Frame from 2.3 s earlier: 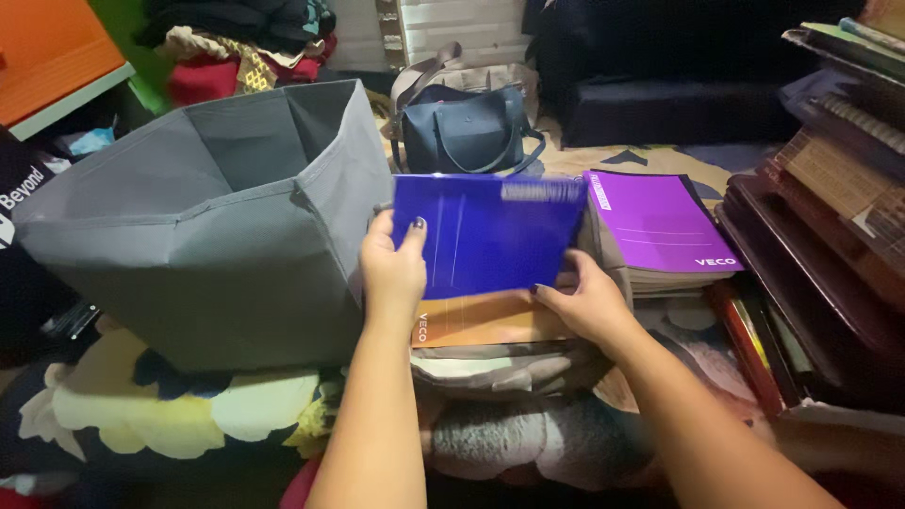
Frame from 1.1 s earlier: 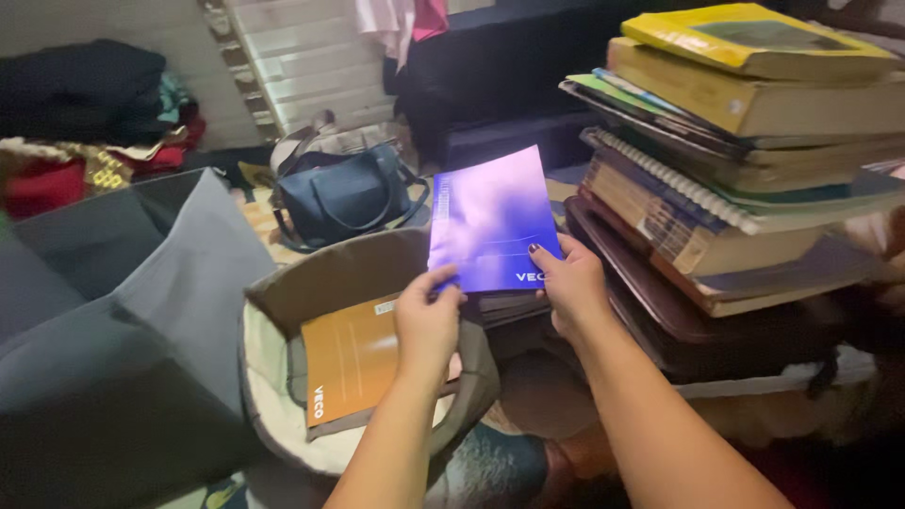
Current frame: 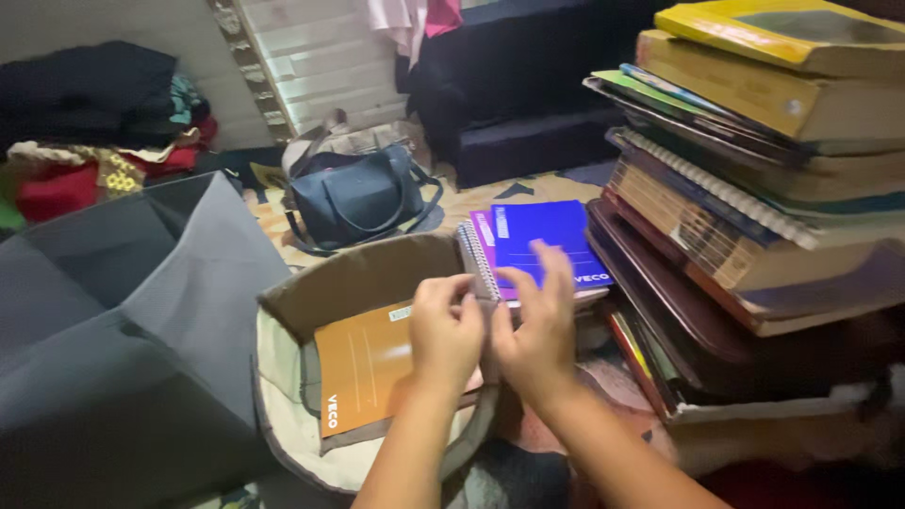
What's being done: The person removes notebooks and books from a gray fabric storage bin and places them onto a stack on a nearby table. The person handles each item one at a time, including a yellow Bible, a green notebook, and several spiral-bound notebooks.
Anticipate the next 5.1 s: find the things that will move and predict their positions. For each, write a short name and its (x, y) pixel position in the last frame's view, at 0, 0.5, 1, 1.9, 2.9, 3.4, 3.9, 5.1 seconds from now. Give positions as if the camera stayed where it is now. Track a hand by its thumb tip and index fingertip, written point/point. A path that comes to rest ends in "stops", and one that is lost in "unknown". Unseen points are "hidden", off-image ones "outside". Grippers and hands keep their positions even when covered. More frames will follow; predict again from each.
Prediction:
orange VECO notebook: (379, 365) (378, 359) (376, 360) (384, 231) (517, 255) stops
small gray-brown fabric bin: (375, 361) (375, 361) (375, 361) (375, 361) (375, 361) (379, 348) (377, 358) (381, 380)
left hand: (469, 298)/(468, 281) (355, 372)/(315, 371) (338, 348)/(324, 351) (334, 275)/(332, 254) (433, 341)/(435, 322) (381, 427)/(392, 409) (367, 413)/(385, 393) (288, 416)/(267, 410)
right hand: (501, 308)/(502, 272) (418, 389)/(434, 357) (422, 398)/(435, 364) (418, 337)/(419, 311) (496, 299)/(524, 261) (403, 273)/(388, 212) (419, 290)/(424, 282) (465, 404)/(468, 354)

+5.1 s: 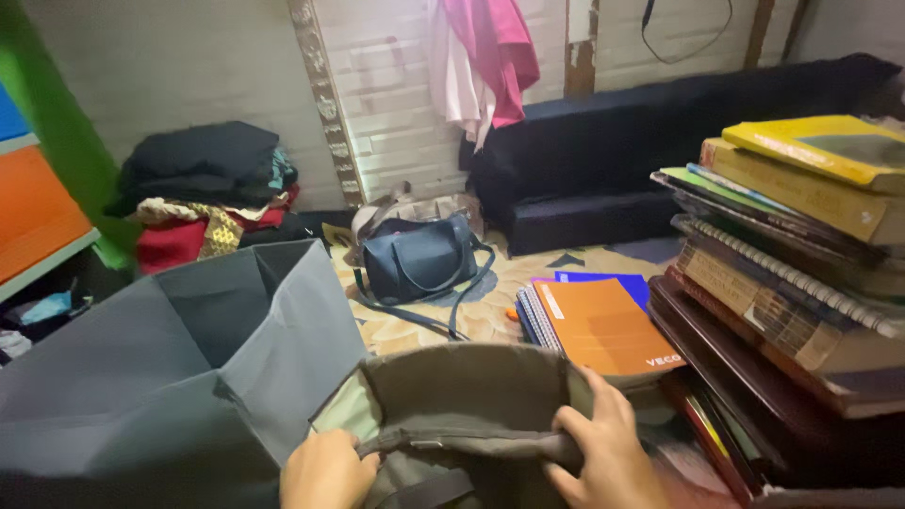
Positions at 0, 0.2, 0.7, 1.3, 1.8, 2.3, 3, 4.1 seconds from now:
small gray-brown fabric bin: (460, 431) (435, 432) (430, 401) (441, 399) (436, 400) (426, 388) (427, 364) (430, 381)
left hand: (375, 457)/(354, 450) (353, 454)/(331, 454) (353, 474)/(352, 465) (330, 474)/(343, 464) (333, 423)/(327, 380) (315, 401)/(320, 365) (449, 424)/(452, 414) (558, 340)/(569, 341)
right hand: (549, 462)/(553, 411) (526, 444)/(528, 407) (557, 391)/(537, 372) (568, 417)/(564, 396) (537, 411)/(530, 374) (532, 382)/(527, 338) (537, 380)/(532, 334) (582, 387)/(572, 353)

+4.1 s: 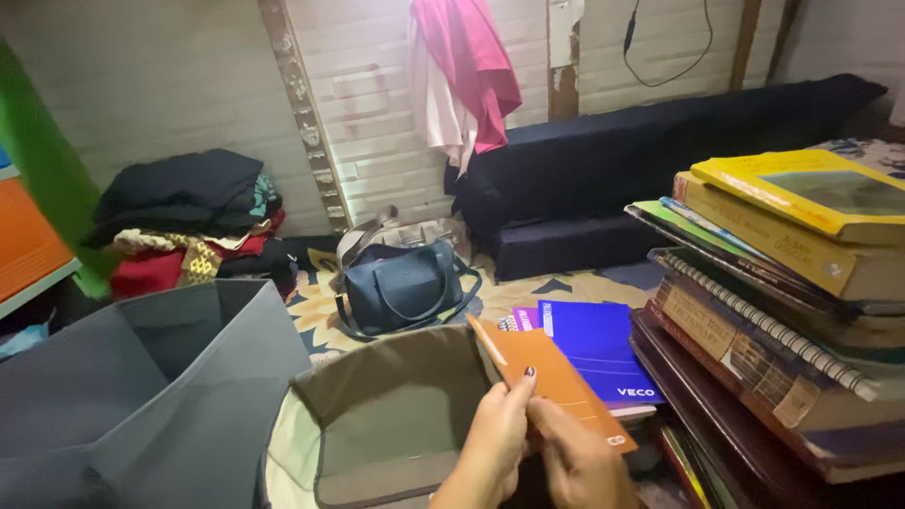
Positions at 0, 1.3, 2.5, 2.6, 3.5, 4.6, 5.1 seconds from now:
orange VECO notebook: (552, 385) (356, 429) (379, 494) (378, 471) (386, 486) outside outside
left hand: (524, 386)/(537, 385) (295, 456)/(258, 435) outside outside/(381, 500) (320, 487)/(350, 465) outside/(365, 502) outside/(364, 495)
right hand: (548, 438)/(538, 401) (438, 414)/(420, 406) (430, 460)/(416, 454) (435, 450)/(419, 441) (449, 439)/(434, 389) (438, 504)/(425, 485) (447, 506)/(432, 480)

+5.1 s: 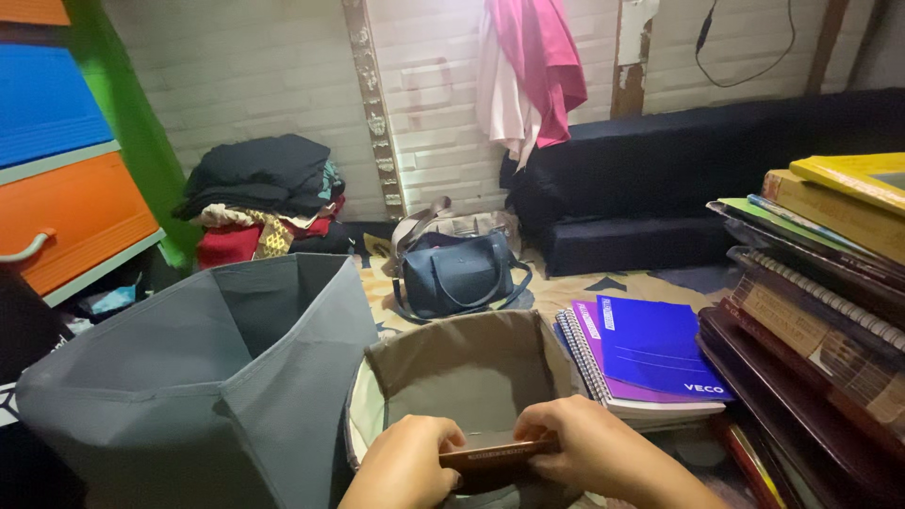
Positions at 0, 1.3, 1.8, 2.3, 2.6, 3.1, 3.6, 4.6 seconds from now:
orange VECO notebook: (492, 458) (558, 356) (532, 369) (484, 394) (478, 381) (498, 421) (451, 364) (457, 399)
left hand: (445, 478)/(456, 447) (571, 424)/(544, 380) (509, 393)/(531, 377) (439, 400)/(445, 394) (425, 389)/(437, 369) (444, 411)/(457, 385) (400, 388)/(404, 366) (386, 463)/(359, 442)
right hand: (539, 464)/(521, 440) (560, 380)/(569, 315) (530, 401)/(568, 307) (539, 381)/(533, 339) (537, 377)/(535, 331) (546, 426)/(529, 415) (528, 380)/(526, 346) (493, 411)/(480, 418)

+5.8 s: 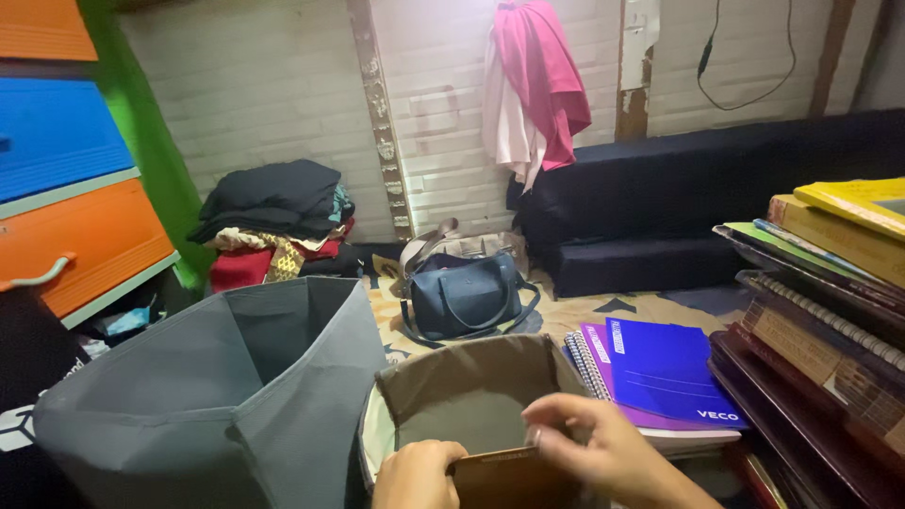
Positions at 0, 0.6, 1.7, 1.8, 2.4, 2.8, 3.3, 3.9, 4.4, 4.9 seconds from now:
blue VECO notebook: (667, 370) (667, 370) (667, 370) (667, 370) (667, 370) (672, 366) (669, 366) (544, 315) (499, 439) (509, 476)
left hand: (441, 475)/(465, 462) (444, 496)/(472, 482) (601, 459)/(591, 414) (621, 455)/(618, 414) (674, 432)/(662, 416) (674, 426)/(650, 417) (653, 390)/(631, 373) (514, 338)/(521, 313) (436, 451)/(464, 430) (442, 488)/(462, 476)
right hand: (541, 439)/(530, 425) (554, 476)/(526, 464) (610, 407)/(610, 378) (613, 404)/(622, 370) (618, 401)/(650, 384) (632, 392)/(646, 382) (668, 408)/(659, 392) (599, 432)/(605, 344) (556, 429)/(539, 407) (575, 474)/(562, 460)

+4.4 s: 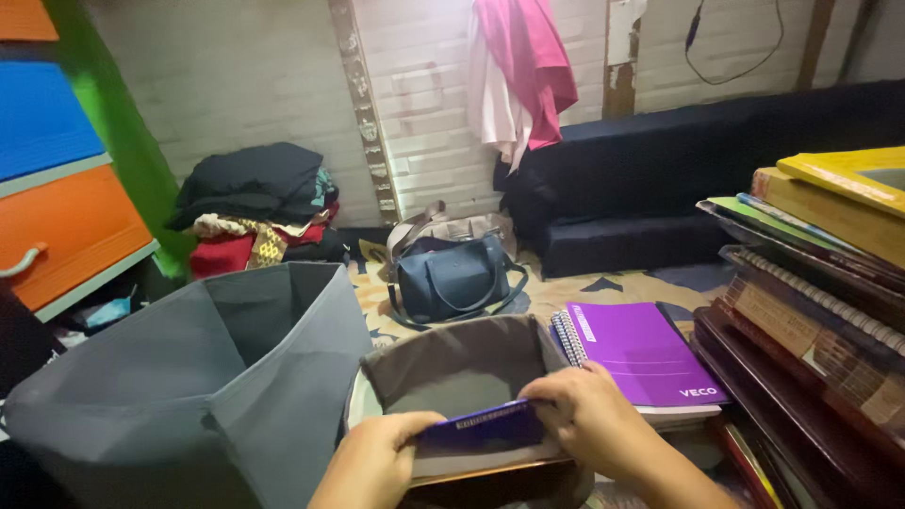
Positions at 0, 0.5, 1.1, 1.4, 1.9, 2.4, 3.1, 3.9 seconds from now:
blue VECO notebook: (478, 426) (490, 461) (484, 467) (480, 462) (503, 467) (432, 481) (450, 468) (450, 468)
orange VECO notebook: (481, 478) (481, 478) (481, 478) (478, 472) (500, 478) (432, 493) (449, 479) (449, 479)
purple VECO notebook: (643, 352) (643, 352) (643, 352) (643, 352) (643, 352) (643, 352) (636, 351) (594, 353)
left hand: (416, 440)/(443, 418) (423, 476)/(443, 463) (407, 477)/(432, 470) (423, 458)/(445, 442) (483, 450)/(487, 446) (539, 439)/(535, 432) (577, 436)/(566, 423) (565, 353)/(586, 361)
right hand: (534, 413)/(518, 392) (553, 457)/(541, 443) (539, 492)/(522, 458) (526, 475)/(513, 446) (529, 480)/(518, 442) (591, 399)/(592, 365) (612, 419)/(604, 380) (574, 375)/(565, 356)

